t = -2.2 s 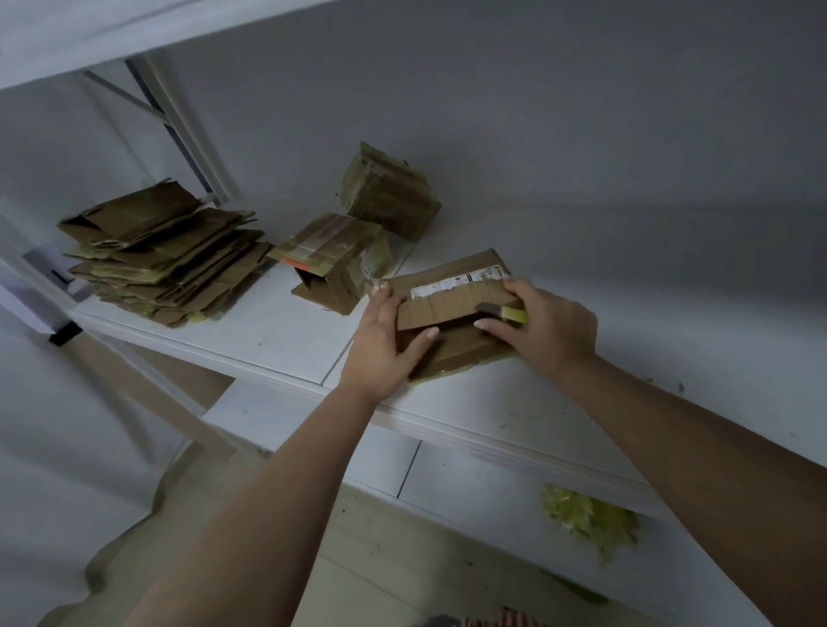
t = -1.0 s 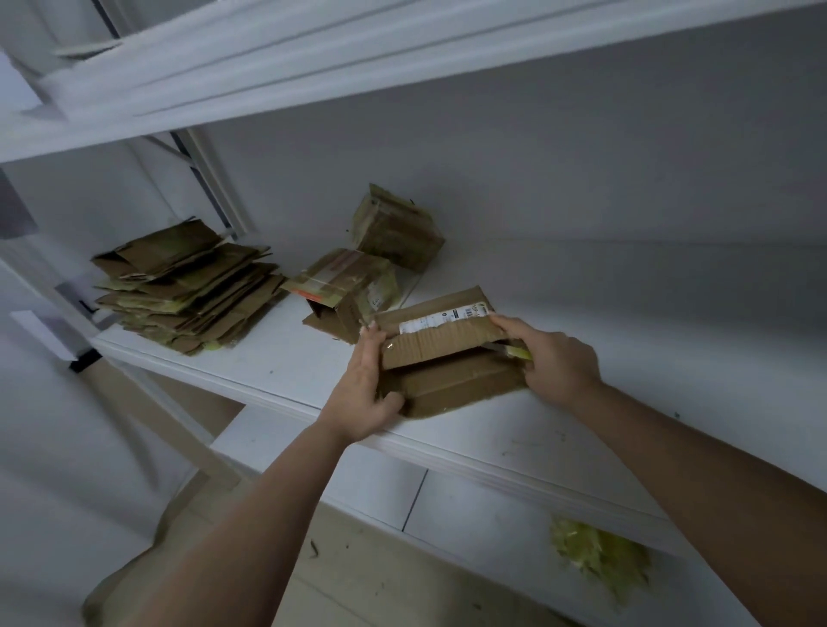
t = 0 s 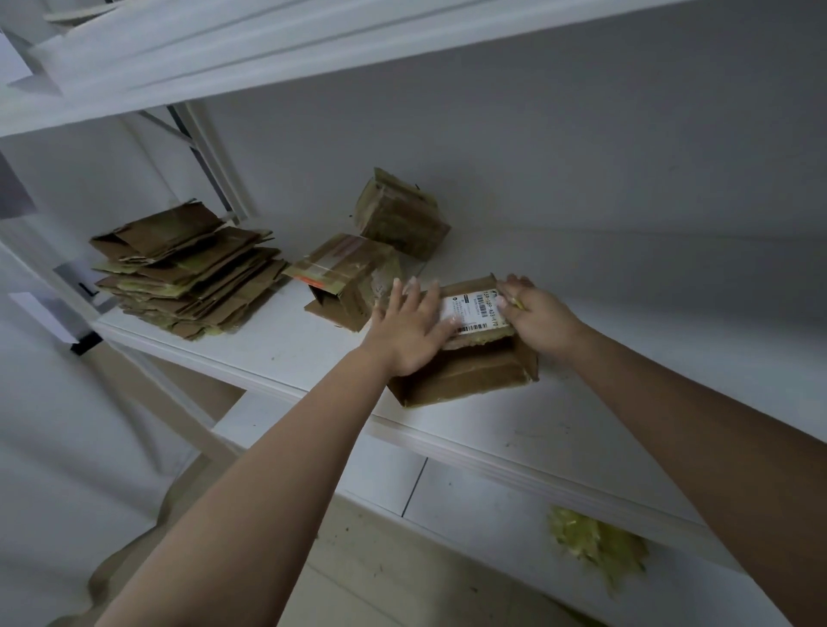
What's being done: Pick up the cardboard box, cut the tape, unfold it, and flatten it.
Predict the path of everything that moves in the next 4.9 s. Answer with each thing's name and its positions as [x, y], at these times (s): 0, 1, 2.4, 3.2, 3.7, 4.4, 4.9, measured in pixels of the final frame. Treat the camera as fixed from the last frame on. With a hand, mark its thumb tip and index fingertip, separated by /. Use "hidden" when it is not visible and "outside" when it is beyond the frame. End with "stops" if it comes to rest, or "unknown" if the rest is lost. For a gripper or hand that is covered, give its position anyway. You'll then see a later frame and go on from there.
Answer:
cardboard box with white shipping label: [461, 339] [439, 371] [443, 371] [412, 337] [295, 273] [133, 183] [156, 238]
yellow utility knife: [514, 301] [461, 362] [500, 318] [461, 327] [351, 269] [190, 190] [173, 242]
left hand: [456, 314]/[436, 277] [432, 371]/[413, 338] [411, 347]/[385, 318] [395, 352]/[337, 310] [277, 290]/[222, 249] [104, 182]/[106, 161] [153, 238]/[163, 218]
right hand: [498, 297]/[496, 278] [458, 365]/[457, 328] [495, 319]/[498, 314] [469, 336]/[473, 296] [362, 281]/[359, 230] [177, 187]/[198, 168] [167, 242]/[169, 213]

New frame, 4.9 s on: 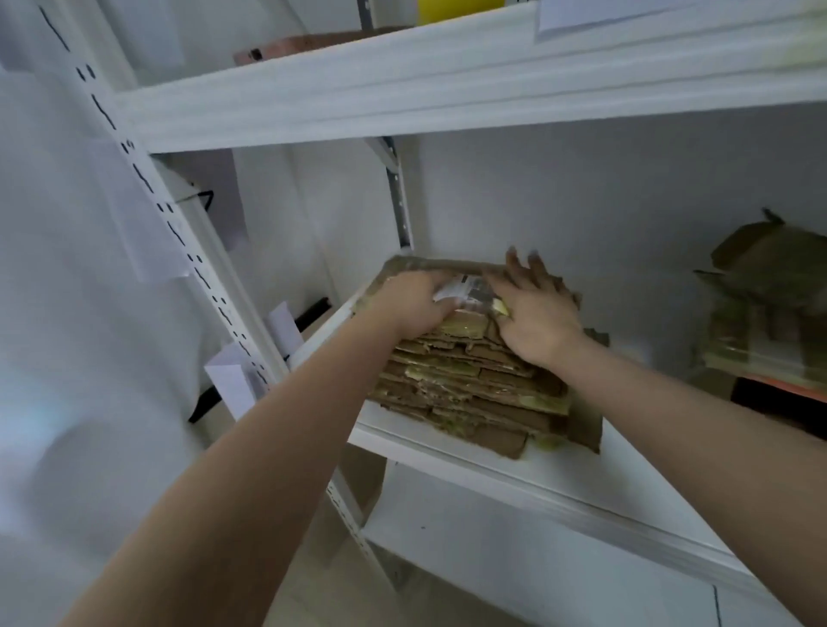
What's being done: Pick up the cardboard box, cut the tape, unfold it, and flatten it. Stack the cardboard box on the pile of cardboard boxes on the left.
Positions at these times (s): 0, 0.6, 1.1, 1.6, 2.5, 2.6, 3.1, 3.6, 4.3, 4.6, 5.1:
cardboard box with white shipping label: [468, 297] [472, 333] [469, 328] [473, 315] [470, 285] stops
cardboard box with orange-striped tape: [769, 356] [769, 356] [769, 356] [769, 356] [769, 356] [769, 356] [818, 392] outside [795, 406] [792, 404] [804, 406]
yellow utility knife: [495, 304] [506, 350] [531, 324] [625, 319] outside outside outside outside outside outside outside
left hand: [461, 297]/[451, 265] [482, 345]/[473, 308] [489, 344]/[470, 303] [488, 317]/[479, 307] [713, 337]/[683, 294] [779, 382]/[753, 320] outside outside outside outside outside
right hand: [492, 304]/[486, 259] [494, 347]/[492, 311] [511, 316]/[501, 311] [578, 313]/[612, 349] outside outside outside outside outside outside outside

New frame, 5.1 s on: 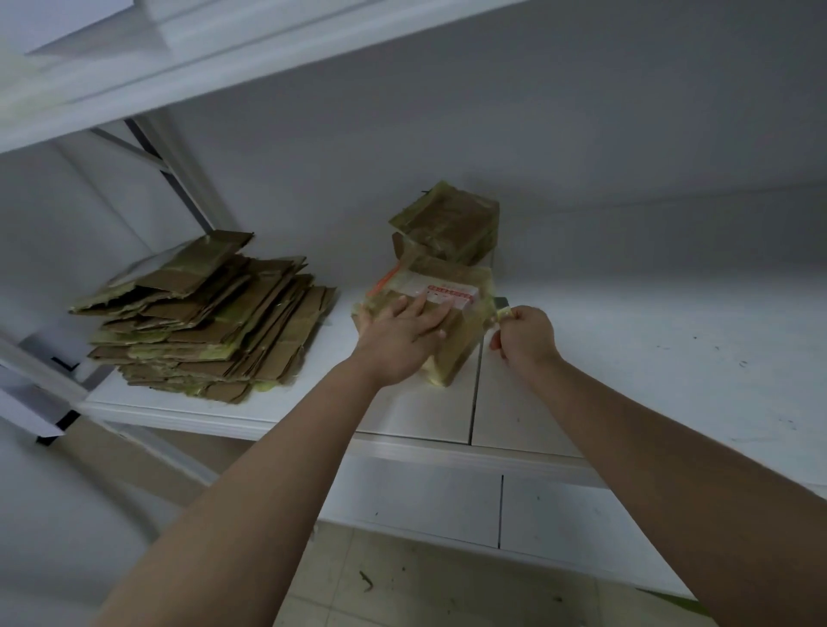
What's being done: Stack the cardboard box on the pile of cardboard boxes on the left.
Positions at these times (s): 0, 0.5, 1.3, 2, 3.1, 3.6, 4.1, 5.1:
cardboard box with orange-striped tape: [426, 314] [428, 316] [421, 316] [420, 318] [404, 333] stops
yellow utility knife: [503, 314] [478, 338] [498, 374] [483, 372] [492, 348] [487, 364] [511, 340] [462, 381]
left hand: [440, 326]/[450, 297] [444, 321]/[452, 297] [459, 315]/[452, 293] [457, 317]/[452, 294] [404, 356]/[402, 313] [402, 355]/[401, 314] stops
right hand: [510, 322]/[494, 326] [481, 342]/[471, 350] [499, 380]/[502, 388] [485, 384]/[492, 369] [500, 352]/[497, 346] [496, 365]/[494, 361] [513, 348]/[515, 340] [452, 397]/[431, 381]

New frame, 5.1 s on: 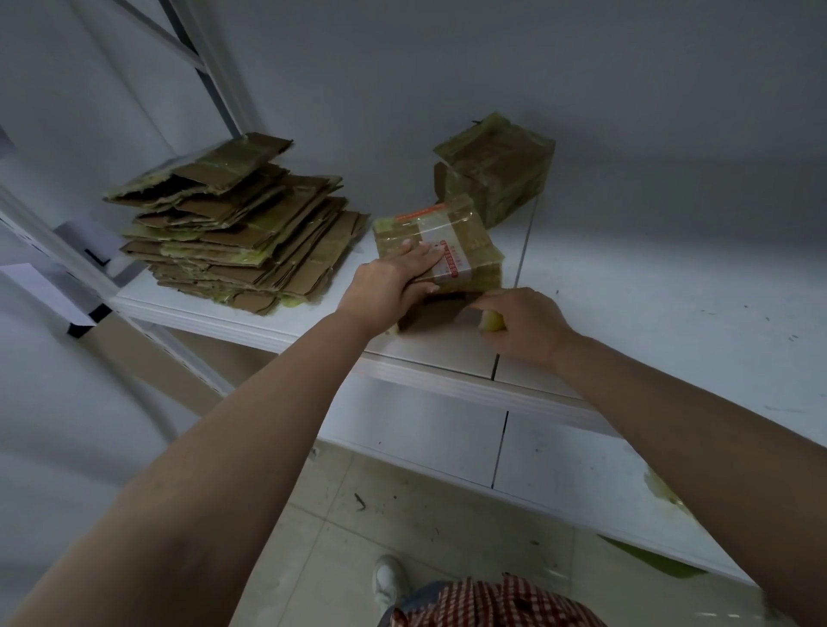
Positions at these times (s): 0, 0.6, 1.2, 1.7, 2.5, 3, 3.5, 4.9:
yellow utility knife: [492, 319] [500, 298] [490, 289] [499, 283] [505, 278] [570, 298] [528, 306] [518, 295]
left hand: [433, 281]/[436, 246] [423, 313]/[438, 247] [440, 313]/[449, 241] [448, 315]/[459, 240] [454, 307]/[462, 235] [441, 316]/[447, 243] [451, 313]/[446, 250] [446, 311]/[444, 249]
right hand: [481, 334]/[461, 317] [491, 309]/[497, 263] [492, 303]/[496, 263] [491, 295]/[498, 257] [484, 286]/[498, 247] [549, 311]/[568, 308] [522, 308]/[540, 302] [509, 299]/[523, 287]

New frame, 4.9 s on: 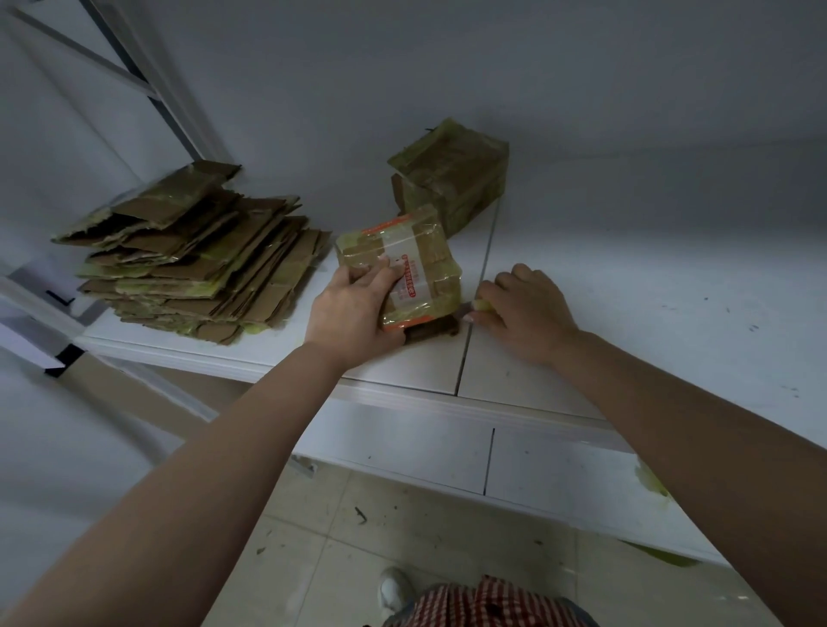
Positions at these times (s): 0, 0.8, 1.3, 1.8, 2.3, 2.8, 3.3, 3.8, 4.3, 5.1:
cardboard box with orange-striped tape: [402, 275] [409, 281] [407, 280] [401, 282] [392, 275] [403, 288] [443, 308] [451, 324] [460, 337] [459, 337]
yellow utility knife: [478, 305] [476, 289] [487, 272] [463, 279] [438, 282] [490, 293] [556, 250] [488, 253] [477, 326] [480, 316]
left hand: [405, 328]/[398, 265] [415, 322]/[407, 261] [409, 303]/[406, 260] [396, 265]/[389, 253] [388, 306]/[378, 262] [361, 339]/[333, 242] [369, 353]/[397, 295] [432, 306]/[408, 255] [458, 330]/[435, 285] [454, 326]/[430, 285]
right hand: [468, 311]/[484, 296] [444, 314]/[465, 250] [443, 305]/[457, 249] [427, 289]/[460, 240] [412, 294]/[453, 260] [471, 299]/[469, 269] [532, 248]/[526, 248] [494, 260]/[487, 233] [469, 324]/[473, 280] [470, 313]/[472, 279]

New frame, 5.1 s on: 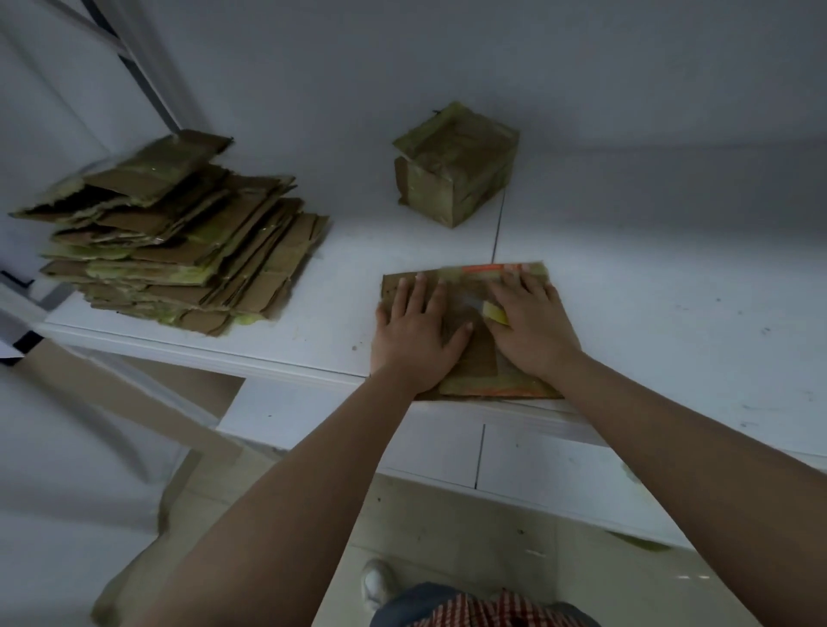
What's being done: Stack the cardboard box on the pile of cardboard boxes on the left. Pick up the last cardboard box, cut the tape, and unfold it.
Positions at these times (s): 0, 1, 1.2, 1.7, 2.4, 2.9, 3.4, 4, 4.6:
cardboard box with orange-striped tape: [470, 332] [422, 286] [385, 247] [156, 148] [134, 204] [153, 211] [161, 227] [95, 179] [92, 169]
yellow utility knife: [492, 312] [505, 253] [473, 240] [280, 129] [190, 130] [195, 208] [202, 230] [204, 167] [352, 196]
left hand: [467, 321]/[440, 277] [380, 290]/[335, 265] [347, 250]/[308, 211] [118, 137]/[84, 103] [118, 205]/[108, 181] [144, 204]/[152, 180] [155, 227]/[154, 196] [127, 178]/[143, 148] [256, 176]/[264, 132]
right hand: [483, 308]/[485, 273] [490, 250]/[490, 222] [455, 237]/[454, 204] [257, 128]/[252, 121] [205, 153]/[213, 142] [187, 215]/[183, 186] [194, 236]/[188, 196] [196, 170]/[191, 154] [344, 200]/[347, 216]

